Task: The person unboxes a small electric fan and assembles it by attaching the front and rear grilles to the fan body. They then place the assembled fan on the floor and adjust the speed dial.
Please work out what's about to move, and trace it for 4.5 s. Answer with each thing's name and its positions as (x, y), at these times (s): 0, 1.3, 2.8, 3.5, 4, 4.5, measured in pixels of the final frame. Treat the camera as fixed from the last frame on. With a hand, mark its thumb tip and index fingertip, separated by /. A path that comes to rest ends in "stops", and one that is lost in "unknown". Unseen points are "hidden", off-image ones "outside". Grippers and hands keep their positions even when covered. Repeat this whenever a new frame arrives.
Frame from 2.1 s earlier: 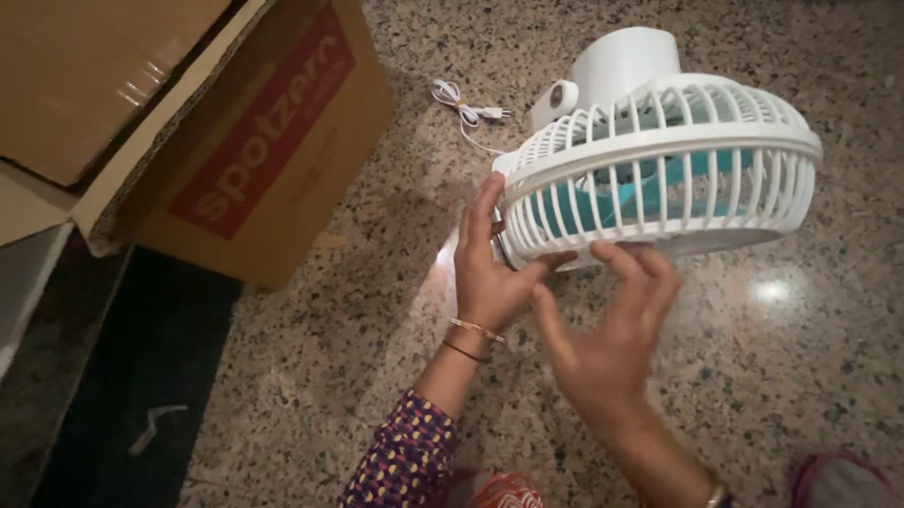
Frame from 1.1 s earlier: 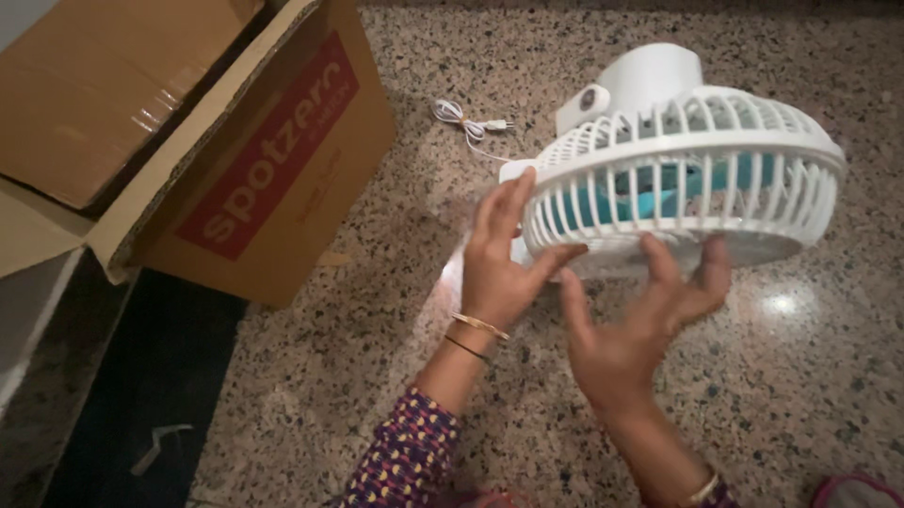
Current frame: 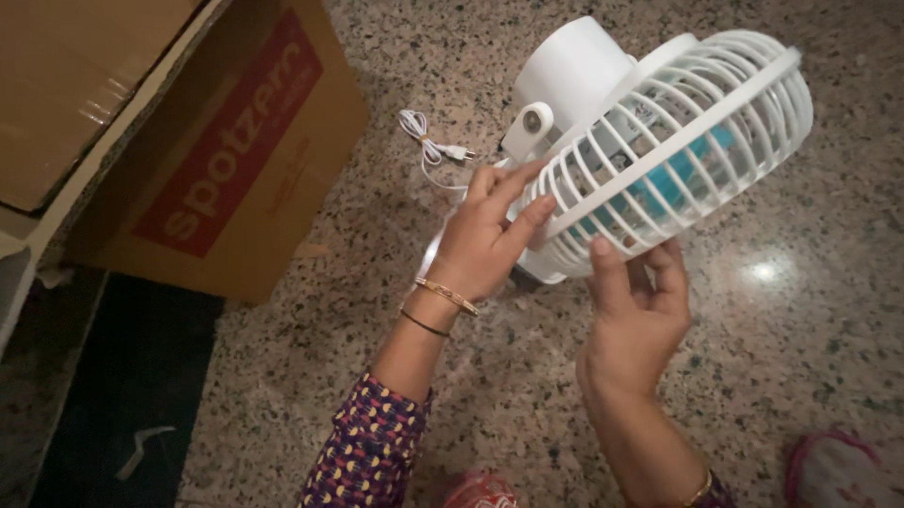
white table fan with teal blades: (650, 148) (613, 115) (607, 156) (548, 157) (533, 159) (527, 163)
left hand: (544, 206)/(541, 166) (506, 159)/(512, 136) (522, 232)/(475, 118) (472, 252)/(418, 133) (470, 248)/(432, 163) (450, 236)/(431, 190)
right hand: (604, 250)/(641, 227) (598, 207)/(606, 187) (529, 305)/(556, 275) (599, 259)/(667, 148) (590, 262)/(654, 148) (585, 261)/(621, 184)

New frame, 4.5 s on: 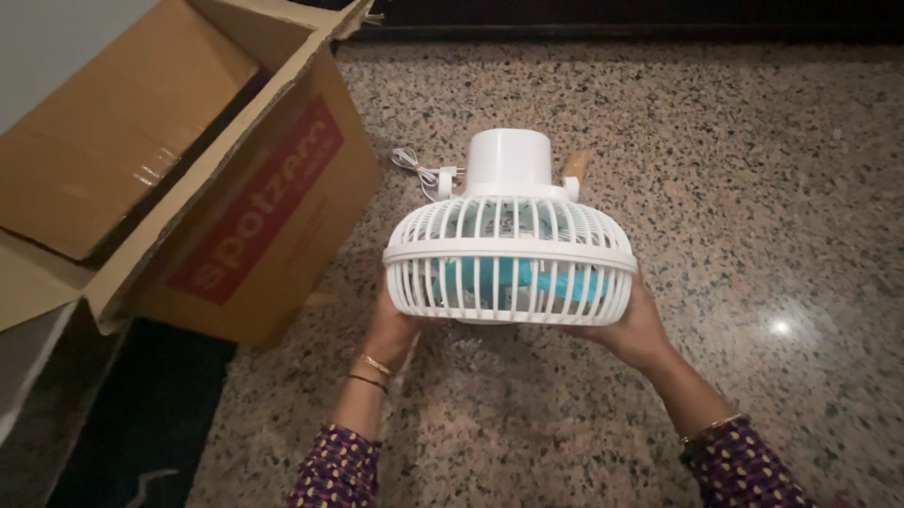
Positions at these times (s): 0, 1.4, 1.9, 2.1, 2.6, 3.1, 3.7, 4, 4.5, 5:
white table fan with teal blades: (508, 237) (427, 295) (427, 295) (427, 295) (427, 295) (427, 295) (427, 295) (427, 295) (427, 295) (460, 264)
open brown cardboard box: (198, 172) (186, 176) (154, 109) (190, 86) (670, 7) outside outside outside (782, 187) (782, 187)
left hand: (439, 301)/(425, 259) (91, 279)/(118, 269) (92, 229)/(96, 222) (133, 149)/(148, 144) (456, 15)/(466, 26) (766, 81)/(751, 67) (816, 135)/(786, 122) (832, 150)/(793, 126) (677, 126)/(660, 74) (349, 235)/(368, 217)
right hand: (561, 326)/(594, 256) (269, 178)/(278, 147) (263, 115)/(263, 44) (339, 42)/outside (828, 25)/outside outside outside outside (723, 129)/(655, 90) (492, 380)/(507, 229)

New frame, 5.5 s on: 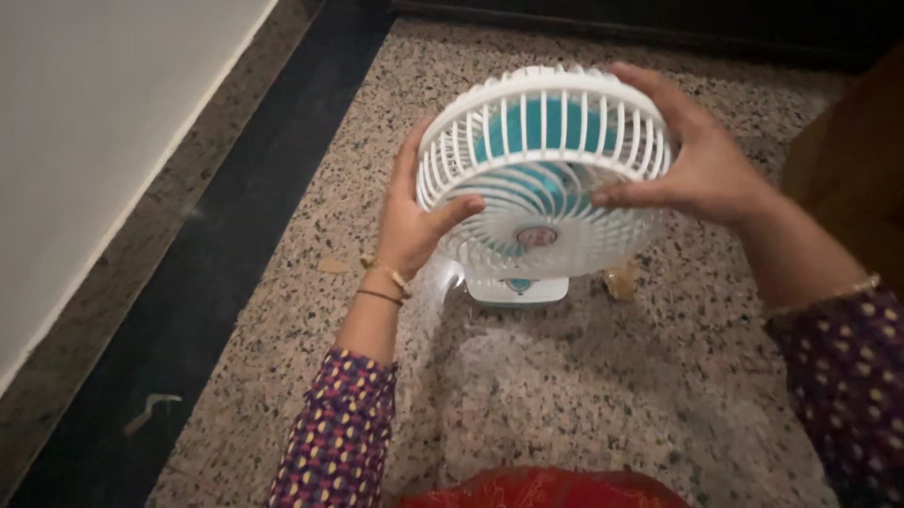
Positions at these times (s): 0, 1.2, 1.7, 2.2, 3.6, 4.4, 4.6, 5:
white table fan with teal blades: (540, 183) (539, 159) (537, 140) (544, 148) (536, 156) (544, 161) stops
left hand: (479, 200)/(433, 119) (489, 215)/(428, 144) (492, 170)/(437, 112) (494, 178)/(432, 110) (484, 190)/(426, 125) (491, 194)/(430, 128) (493, 192)/(429, 129) (497, 197)/(435, 141)
right hand: (601, 211)/(619, 74) (583, 237)/(591, 198) (522, 263)/(558, 252) (529, 261)/(559, 251) (583, 285)/(586, 250) (548, 273)/(537, 252) stops

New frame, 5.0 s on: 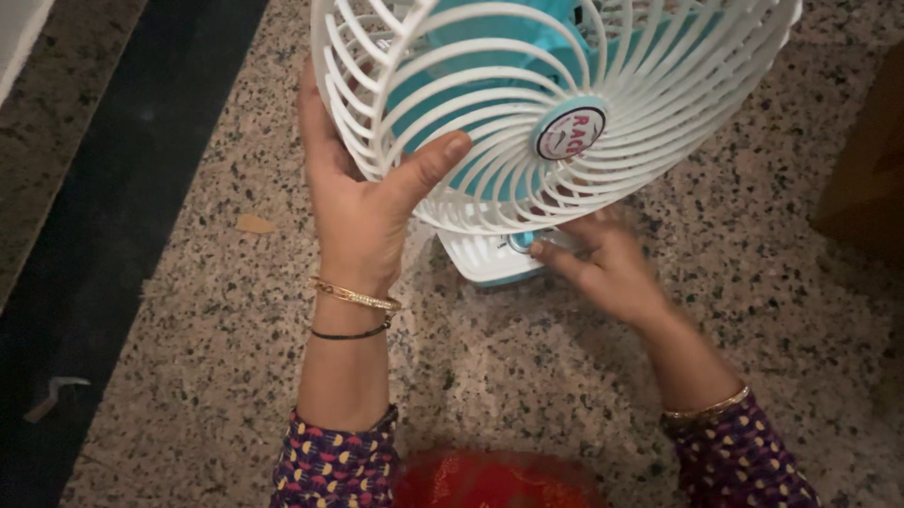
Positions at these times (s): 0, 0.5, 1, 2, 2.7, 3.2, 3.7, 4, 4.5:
white table fan with teal blades: (544, 96) (548, 97) (550, 96) (558, 95) (557, 102) (554, 103) (560, 107) (556, 101) (550, 100)
left hand: (460, 150)/(359, 53) (461, 155)/(358, 62) (465, 154)/(359, 55) (486, 159)/(365, 59) (479, 152)/(364, 51) (479, 156)/(369, 63) (482, 162)/(371, 67) (482, 156)/(366, 64) (473, 151)/(364, 67)
right hand: (534, 252)/(534, 216) (530, 254)/(533, 224) (532, 253)/(550, 202) (518, 255)/(565, 218) (549, 250)/(538, 235) (542, 252)/(539, 223) (534, 262)/(547, 208) (545, 255)/(549, 211) (528, 236)/(543, 199)

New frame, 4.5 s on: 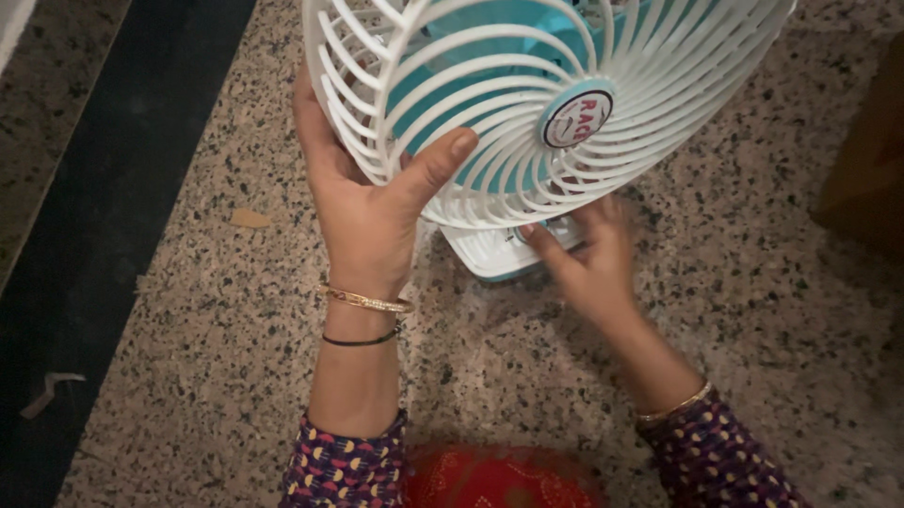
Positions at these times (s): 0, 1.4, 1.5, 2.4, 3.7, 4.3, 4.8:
white table fan with teal blades: (542, 90) (566, 77) (566, 78) (571, 83) (516, 66) (535, 82) (558, 103)
left hand: (465, 145)/(350, 59) (488, 181)/(353, 55) (488, 184)/(355, 61) (497, 198)/(361, 85) (448, 168)/(327, 78) (468, 211)/(336, 113) (495, 251)/(361, 136)
right hand: (523, 229)/(538, 192) (507, 240)/(526, 191) (507, 238)/(534, 189) (507, 245)/(537, 200) (619, 195)/(633, 151) (755, 91)/(659, 40) (720, 121)/(673, 62)

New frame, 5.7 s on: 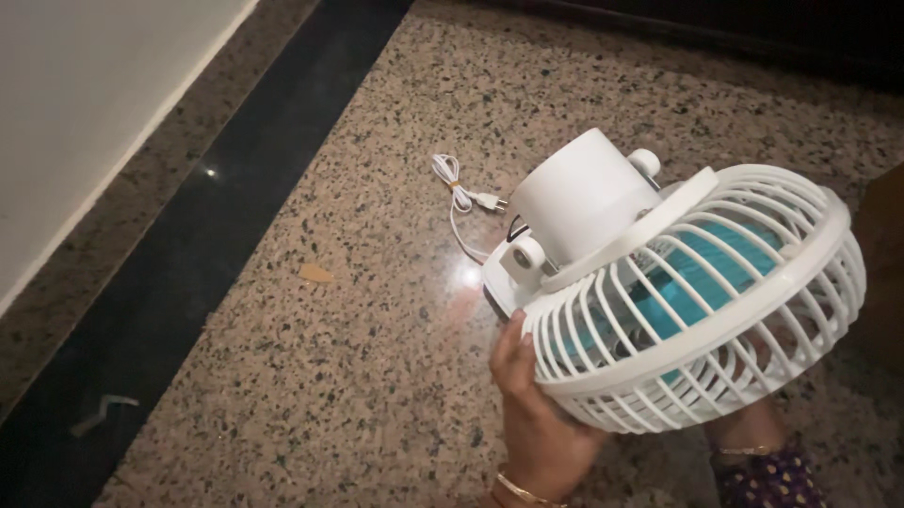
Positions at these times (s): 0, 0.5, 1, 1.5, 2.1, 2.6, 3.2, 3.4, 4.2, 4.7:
white table fan with teal blades: (675, 285) (677, 289) (664, 279) (637, 269) (605, 286) stops
bundled white power cord with plug: (455, 185) (455, 185) (430, 205) (367, 291) (345, 340) (327, 357) (312, 368) (312, 367) (364, 342) (330, 367)
left hand: (636, 404)/(525, 337) (467, 287)/(445, 256) (445, 212)/(445, 207) (411, 284)/(407, 266) (410, 333)/(411, 307) (397, 334)/(404, 327) (377, 355)/(382, 348) (363, 361)/(361, 368) (354, 385)/(354, 369) (373, 367)/(387, 337)
right hand: (745, 218)/(698, 164) (698, 170)/(681, 146) (793, 199)/(776, 179) (580, 298)/(597, 272) (444, 370)/(460, 331) (418, 334)/(416, 322) (417, 337)/(436, 316) (418, 336)/(440, 317) (437, 330)/(439, 323) (422, 341)/(431, 324)

